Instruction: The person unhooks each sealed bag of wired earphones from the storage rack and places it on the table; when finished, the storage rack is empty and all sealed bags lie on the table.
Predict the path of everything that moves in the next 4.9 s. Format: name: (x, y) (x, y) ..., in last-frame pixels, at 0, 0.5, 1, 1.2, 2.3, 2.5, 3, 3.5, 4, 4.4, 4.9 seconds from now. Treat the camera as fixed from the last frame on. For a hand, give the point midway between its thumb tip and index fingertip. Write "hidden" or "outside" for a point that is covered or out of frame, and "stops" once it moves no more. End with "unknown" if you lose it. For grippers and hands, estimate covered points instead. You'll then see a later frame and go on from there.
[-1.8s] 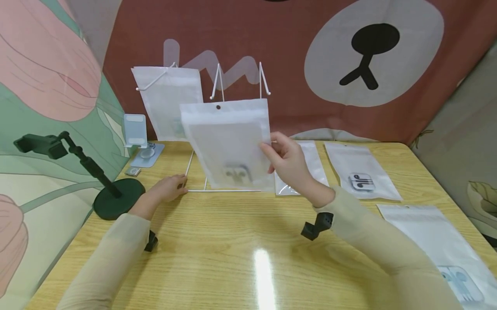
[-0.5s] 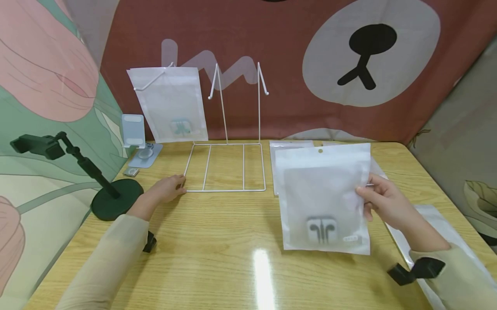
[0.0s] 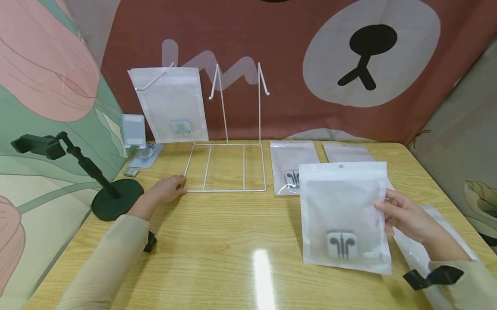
sealed bag with black earphones: (345, 217) (354, 239) (360, 251) (360, 251) (358, 248) (350, 261) stops
left hand: (188, 185) (188, 184) (188, 183) (188, 183) (188, 184) (188, 184) (188, 184) (188, 183) (188, 183) (178, 152) (143, 102)
right hand: (377, 204) (387, 225) (395, 236) (392, 235) (385, 223) (366, 202) (303, 175) (268, 183) (258, 192) stops

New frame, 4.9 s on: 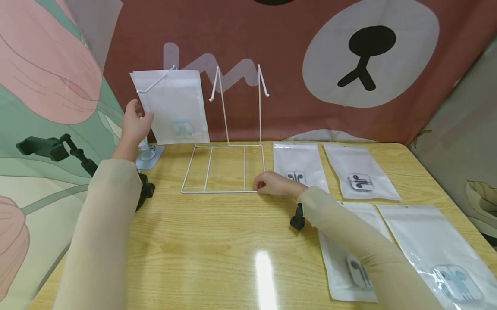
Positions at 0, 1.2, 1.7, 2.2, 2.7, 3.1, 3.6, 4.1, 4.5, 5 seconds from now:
sealed bag with blue earphones: (173, 106) (168, 109) (167, 114) (164, 120) (162, 127) (156, 136) (171, 149) (222, 201) (218, 211) (225, 236)
left hand: (144, 104) (146, 106) (143, 107) (139, 109) (131, 112) (123, 121) (136, 136) (197, 179) (196, 190) (195, 219)

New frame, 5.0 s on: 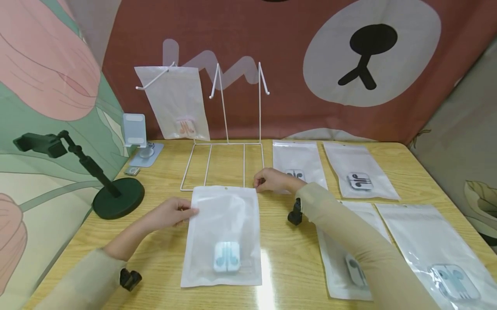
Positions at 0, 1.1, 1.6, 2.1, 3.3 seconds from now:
sealed bag with blue earphones: (224, 234) (239, 241) stops
left hand: (194, 217) (212, 225) (205, 216) (192, 153) (137, 69)

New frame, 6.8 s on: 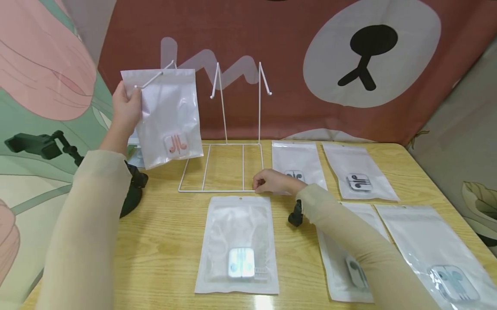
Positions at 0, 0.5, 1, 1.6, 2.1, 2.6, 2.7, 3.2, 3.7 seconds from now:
sealed bag with pink earphones: (165, 116) (156, 129) (142, 138) (153, 194) (158, 215) (158, 235) (159, 237) (160, 247) (160, 248)
left hand: (139, 83) (127, 93) (107, 97) (131, 153) (144, 172) (152, 197) (152, 202) (151, 209) (149, 213)

